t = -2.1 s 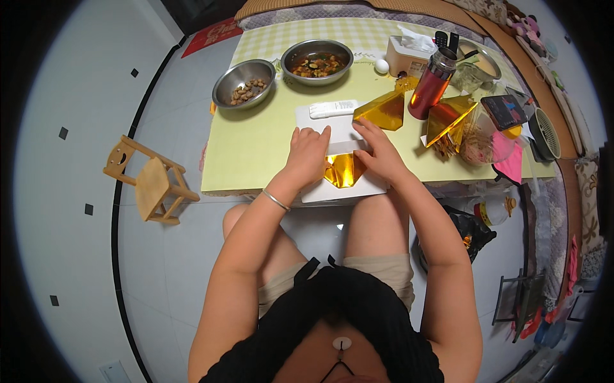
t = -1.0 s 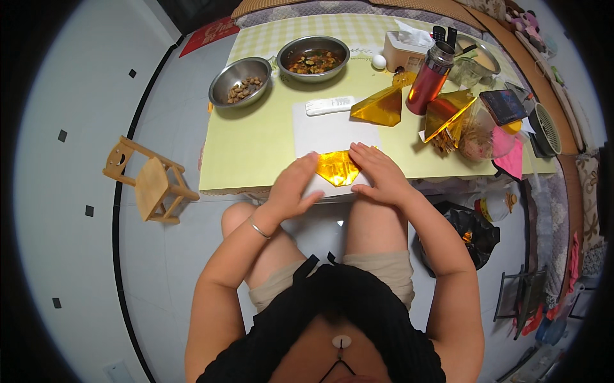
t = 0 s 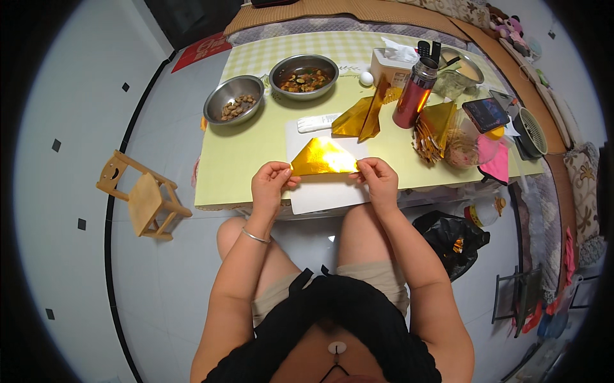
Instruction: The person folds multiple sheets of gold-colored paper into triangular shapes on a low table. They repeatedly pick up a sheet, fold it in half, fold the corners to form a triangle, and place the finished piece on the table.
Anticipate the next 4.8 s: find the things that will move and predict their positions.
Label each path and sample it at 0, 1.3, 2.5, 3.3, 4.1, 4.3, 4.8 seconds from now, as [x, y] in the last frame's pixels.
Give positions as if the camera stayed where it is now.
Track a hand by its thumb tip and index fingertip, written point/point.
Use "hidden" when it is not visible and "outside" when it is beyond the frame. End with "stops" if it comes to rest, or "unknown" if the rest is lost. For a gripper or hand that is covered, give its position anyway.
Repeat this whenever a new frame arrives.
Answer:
gold foil paper triangle: [323, 159] [431, 133] [432, 122] stops
gold foil paper triangle: [345, 124] [345, 124] [345, 124] [345, 124] [345, 124] [351, 136] [367, 132]
left hand: [287, 168]/[288, 164] [398, 138]/[405, 133] [419, 133]/[416, 138] [390, 116]/[381, 118] [356, 106]/[350, 97] [363, 108]/[360, 106] [371, 105]/[365, 104]
right hand: [359, 164]/[356, 161] [433, 192]/[430, 185] [419, 206]/[414, 201] [420, 116]/[430, 116] [377, 138]/[386, 121] [371, 138]/[378, 125] [367, 146]/[386, 127]

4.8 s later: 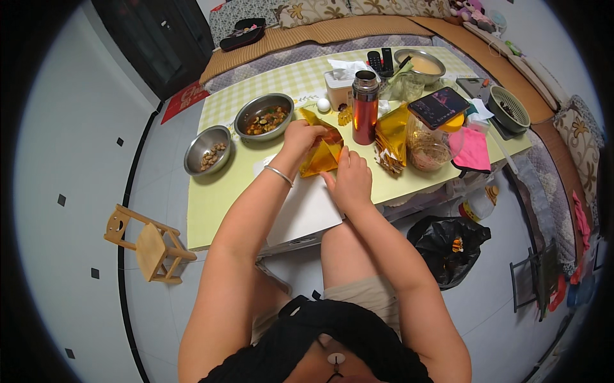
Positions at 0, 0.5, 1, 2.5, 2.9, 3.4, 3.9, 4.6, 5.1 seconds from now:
gold foil paper triangle: [324, 132] [391, 140] [392, 129] stops
gold foil paper triangle: [321, 159] [321, 149] [321, 149] [327, 151] [329, 155] [343, 160] [325, 186] stops
left hand: [326, 131]/[320, 131] [387, 135]/[375, 131] [376, 133]/[376, 136] [320, 163]/[308, 159] [324, 164]/[320, 162] [321, 180]/[324, 163] [313, 197]/[314, 191] [319, 216]/[317, 199] [329, 226]/[317, 190]
right hand: [329, 172]/[343, 149] [375, 162]/[365, 170] [394, 144]/[378, 156] [352, 152]/[353, 141] [341, 164]/[343, 155] [344, 162]/[349, 148] [345, 193]/[346, 186] [346, 212]/[341, 197] [350, 216]/[350, 194]

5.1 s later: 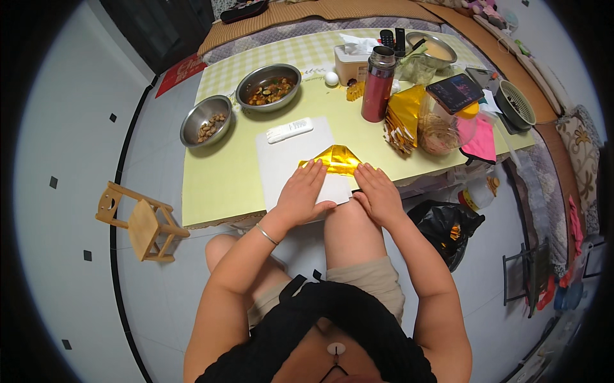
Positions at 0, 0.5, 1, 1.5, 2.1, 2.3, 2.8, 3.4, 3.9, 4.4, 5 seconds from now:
gold foil paper triangle: [336, 161] [336, 183] [306, 172] [280, 169] [273, 182] [273, 189] [271, 195] [365, 137] [406, 109] [407, 104] [401, 99]
left hand: [333, 204]/[323, 166] [317, 203]/[313, 186] [280, 175]/[279, 161] [245, 169]/[255, 161] [245, 168]/[249, 170] [244, 171]/[248, 174] [243, 176]/[244, 175] [278, 169]/[279, 155] [278, 173]/[283, 168] [276, 177]/[281, 172] [273, 180]/[278, 175]
right hand: [356, 194]/[357, 171] [365, 197]/[361, 187] [342, 156]/[345, 145] [326, 152]/[330, 146] [326, 170]/[316, 149] [322, 183]/[314, 166] [312, 183]/[312, 182] [388, 169]/[383, 171] [420, 124]/[416, 125] [415, 116]/[414, 112] [403, 115]/[408, 114]

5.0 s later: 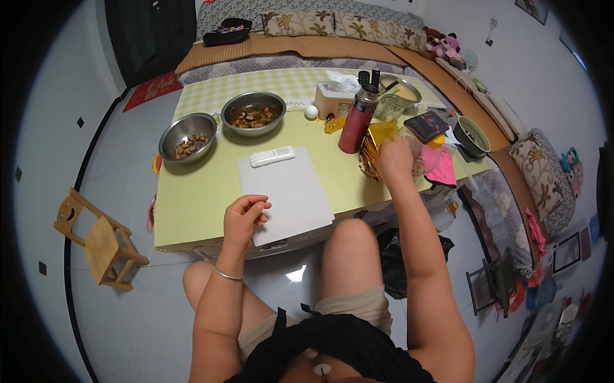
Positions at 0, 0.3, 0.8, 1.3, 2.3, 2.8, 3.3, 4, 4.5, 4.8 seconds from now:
left hand: [261, 202]/[265, 198] [262, 203]/[267, 199] [255, 204]/[259, 201] [275, 241]/[272, 230] [260, 210]/[261, 210] [256, 197]/[254, 197] [255, 195]/[240, 177] [259, 197]/[256, 181] [298, 227]/[286, 194] [298, 228]/[288, 195]
right hand: [381, 148]/[384, 147] [380, 137]/[378, 127] [379, 137]/[380, 131] [299, 189]/[298, 182] [319, 197]/[321, 197] [317, 186]/[321, 190] [313, 180]/[317, 163] [310, 181]/[309, 175] [310, 179]/[310, 173] [312, 176]/[312, 166]

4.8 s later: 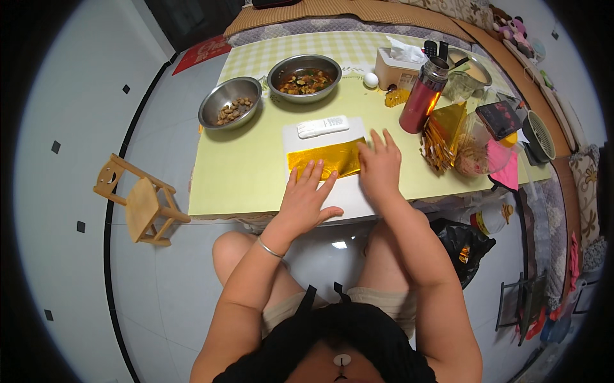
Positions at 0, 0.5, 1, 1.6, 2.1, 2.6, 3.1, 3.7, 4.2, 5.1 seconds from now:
gold foil sheet with white back: [327, 158] [329, 161] [325, 160] [327, 163] [327, 165] [327, 168] [327, 171] [333, 169] [326, 170] [323, 171]
left hand: [341, 211]/[334, 172] [303, 184]/[294, 165] [297, 169]/[291, 158] [293, 164]/[293, 168] [292, 164]/[293, 166] [293, 176]/[287, 178] [293, 180]/[285, 185] [316, 186]/[330, 175] [304, 190]/[314, 175] [313, 197]/[295, 176]
right hand: [363, 154]/[364, 142] [372, 173]/[377, 155] [363, 152]/[368, 138] [365, 150]/[365, 155] [363, 156]/[365, 162] [362, 164]/[366, 169] [363, 166]/[369, 170] [364, 168]/[369, 160] [329, 203]/[339, 167] [358, 182]/[357, 175]

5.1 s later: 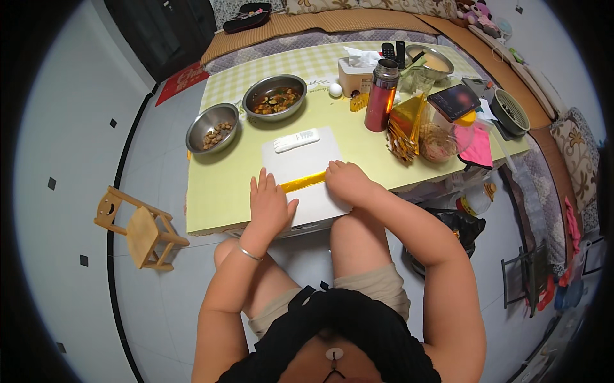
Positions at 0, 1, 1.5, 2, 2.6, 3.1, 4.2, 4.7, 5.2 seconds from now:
gold foil sheet with white back: [302, 178] [315, 167] [305, 172] [301, 199] [307, 191] [305, 190] [307, 182] stops
left hand: [296, 202]/[277, 186] [301, 176]/[299, 177] [271, 149]/[281, 140] [276, 187]/[290, 186] [291, 233]/[296, 205] [286, 206]/[283, 204] [313, 220]/[303, 185] [314, 219]/[303, 183] [315, 227]/[304, 185]
right hand: [335, 184]/[334, 178] [336, 170]/[337, 167] [336, 166]/[346, 132] [328, 218]/[317, 192] [329, 222]/[321, 203] [331, 190]/[332, 187] [333, 174]/[341, 176] [337, 173]/[344, 177] [303, 219]/[305, 183]

